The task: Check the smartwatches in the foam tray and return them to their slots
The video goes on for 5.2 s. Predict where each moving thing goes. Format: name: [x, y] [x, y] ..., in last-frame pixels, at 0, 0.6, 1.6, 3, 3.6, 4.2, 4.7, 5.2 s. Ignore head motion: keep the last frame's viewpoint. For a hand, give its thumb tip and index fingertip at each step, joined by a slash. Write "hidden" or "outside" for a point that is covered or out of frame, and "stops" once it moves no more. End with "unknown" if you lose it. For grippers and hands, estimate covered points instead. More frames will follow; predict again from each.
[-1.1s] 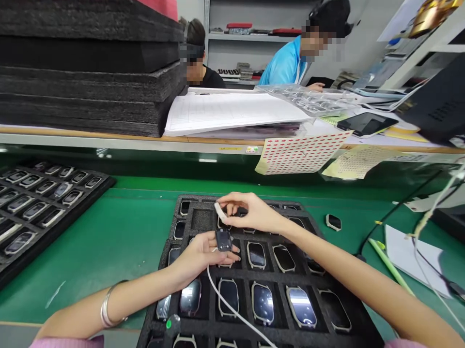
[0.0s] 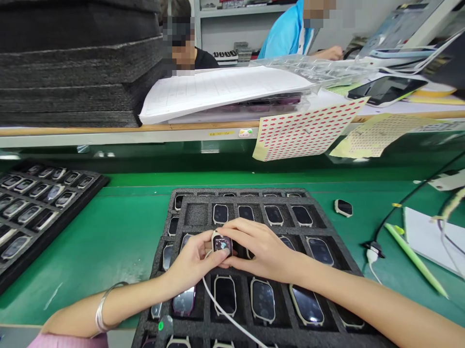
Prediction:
black charging dock with white cable: hidden hidden [223, 245] [199, 241] [207, 256] [212, 244] hidden hidden
silver smartwatch: [222, 245] [222, 241] [193, 215] stops
silver smartwatch with yellow battery: [221, 213] [221, 213] [219, 214] [228, 252] [235, 291] [237, 234] [227, 253] [221, 253]
left hand: [232, 250]/[231, 243] [230, 248]/[228, 238] [237, 264]/[233, 249] [221, 251]/[212, 244] [235, 289]/[210, 251] [233, 265]/[222, 250] [237, 272]/[238, 244] [233, 261]/[235, 252]
right hand: [224, 258]/[217, 236] [226, 251]/[216, 230] [220, 223]/[223, 210] [235, 259]/[220, 239] [249, 330]/[219, 269] [246, 241]/[228, 233] [235, 264]/[221, 243] [223, 268]/[215, 247]

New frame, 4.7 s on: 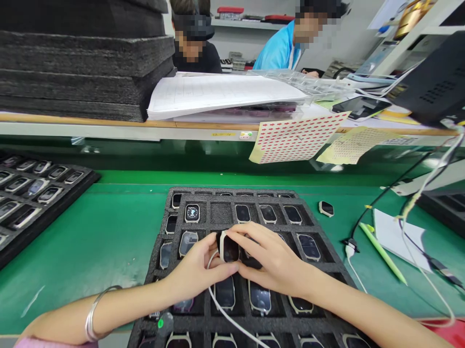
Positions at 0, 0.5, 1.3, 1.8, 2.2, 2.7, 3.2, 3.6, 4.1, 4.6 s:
black charging dock with white cable: hidden hidden hidden [218, 239] [224, 246] [239, 240] hidden hidden hidden hidden
silver smartwatch with yellow battery: [229, 247] [222, 248] [223, 249] [218, 213] [225, 212] [227, 212] [227, 212] [227, 212] [217, 208] [210, 210]
silver smartwatch: [243, 213] [243, 213] [243, 213] [244, 213] [244, 213] [245, 213] [239, 243] [237, 248] stops
left hand: [239, 265]/[239, 238] [236, 255]/[235, 246] [234, 253]/[231, 246] [237, 252]/[229, 241] [238, 261]/[234, 252] [256, 257]/[251, 242] [252, 255]/[247, 241] [252, 253]/[245, 254] stops
right hand: [237, 257]/[223, 238] [225, 262]/[217, 243] [226, 265]/[217, 235] [220, 225]/[216, 206] [231, 219]/[223, 199] [247, 223]/[244, 208] [242, 256]/[234, 238] [240, 227]/[227, 216] [217, 212]/[222, 210] [222, 221]/[215, 207]

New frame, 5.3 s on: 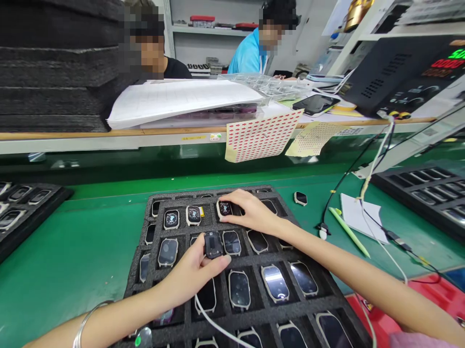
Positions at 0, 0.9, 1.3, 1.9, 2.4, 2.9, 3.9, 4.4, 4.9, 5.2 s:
silver smartwatch: hidden [229, 236] [222, 244] [214, 253] [214, 243] [217, 246] stops
left hand: [230, 256]/[227, 238] [230, 273]/[227, 242] unknown
right hand: [223, 220]/[219, 204] [233, 249]/[227, 222] unknown

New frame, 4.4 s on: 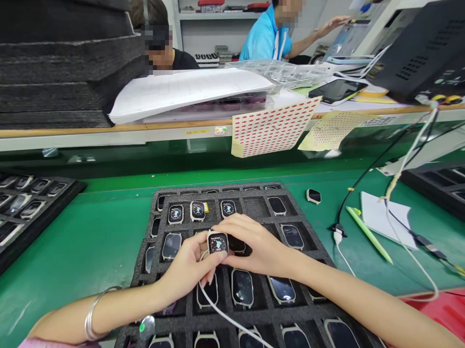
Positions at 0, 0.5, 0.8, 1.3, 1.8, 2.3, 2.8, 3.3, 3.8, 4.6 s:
silver smartwatch: [218, 245] [219, 247] [219, 247] [222, 245] [220, 241] [217, 241] [217, 246] [217, 246] [220, 268] [220, 248]
left hand: [228, 250]/[225, 245] [230, 250]/[227, 242] [229, 251]/[227, 245] [234, 268]/[231, 243] [232, 262]/[230, 235] [227, 248]/[225, 249] [229, 252]/[224, 252] [228, 252]/[226, 251] [223, 280]/[227, 279] [229, 256]/[230, 250]
right hand: [222, 257]/[213, 236] [220, 259]/[212, 233] [217, 264]/[212, 233] [224, 256]/[215, 233] [223, 251]/[212, 227] [218, 251]/[211, 228] [218, 255]/[209, 231] [218, 257]/[211, 230] [230, 278]/[214, 248] [220, 260]/[211, 237]

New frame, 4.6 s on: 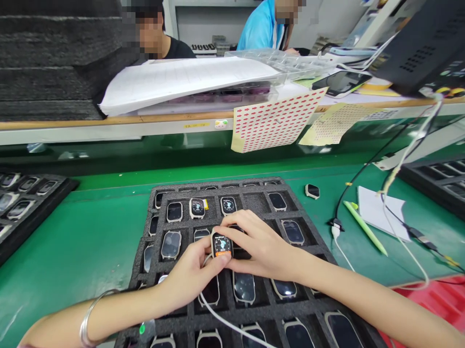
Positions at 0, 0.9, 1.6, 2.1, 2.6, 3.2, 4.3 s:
black charging dock with white cable: hidden [251, 239] hidden hidden hidden hidden [253, 254]
silver smartwatch: [222, 246] [256, 205] stops
silver smartwatch: [277, 201] [281, 202] [246, 235] [244, 239] [244, 242] [244, 246] [282, 204]
silver smartwatch: [293, 232] [293, 232] [293, 232] [293, 232] [293, 232] [293, 232] [298, 242]
left hand: [231, 255]/[232, 247] [272, 258]/[264, 248] [260, 244]/[255, 241] [262, 243]/[257, 242] [263, 246]/[259, 242] [260, 253]/[259, 244] [270, 287]/[257, 255]
right hand: [222, 258]/[213, 235] [283, 211]/[280, 197] [249, 245]/[241, 226] [249, 248]/[241, 230] [249, 251]/[243, 232] [250, 257]/[245, 239] [300, 256]/[299, 234]

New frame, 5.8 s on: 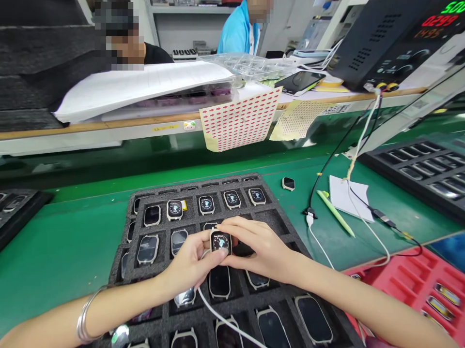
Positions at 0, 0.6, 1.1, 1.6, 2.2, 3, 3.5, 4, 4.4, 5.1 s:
black charging dock with white cable: hidden [222, 242] [215, 242] [213, 239] hidden hidden [205, 258] [194, 253] hidden hidden
silver smartwatch: [221, 244] [243, 240] hidden hidden [268, 222] stops
silver smartwatch: hidden hidden [241, 231] [234, 236] [209, 247] [212, 250] [240, 228] [233, 226] [226, 224] [226, 224]
silver smartwatch: hidden hidden [211, 229] [211, 229] [211, 229] [211, 229] [211, 229] [210, 233] [194, 253] [191, 256]
left hand: [232, 249]/[233, 242] [237, 261]/[235, 236] [232, 255]/[229, 247] [226, 272]/[226, 247] [221, 251]/[220, 251] [224, 257]/[226, 244] [217, 274]/[219, 258] [207, 274]/[207, 260] [208, 279]/[208, 252] [203, 260]/[199, 264]
right hand: [222, 258]/[216, 230] [248, 250]/[241, 226] [258, 239]/[245, 227] [241, 251]/[229, 226] [212, 260]/[206, 241] [217, 262]/[208, 241] [239, 238]/[231, 222] [215, 242]/[211, 223] [201, 268]/[191, 251] [197, 268]/[189, 249]

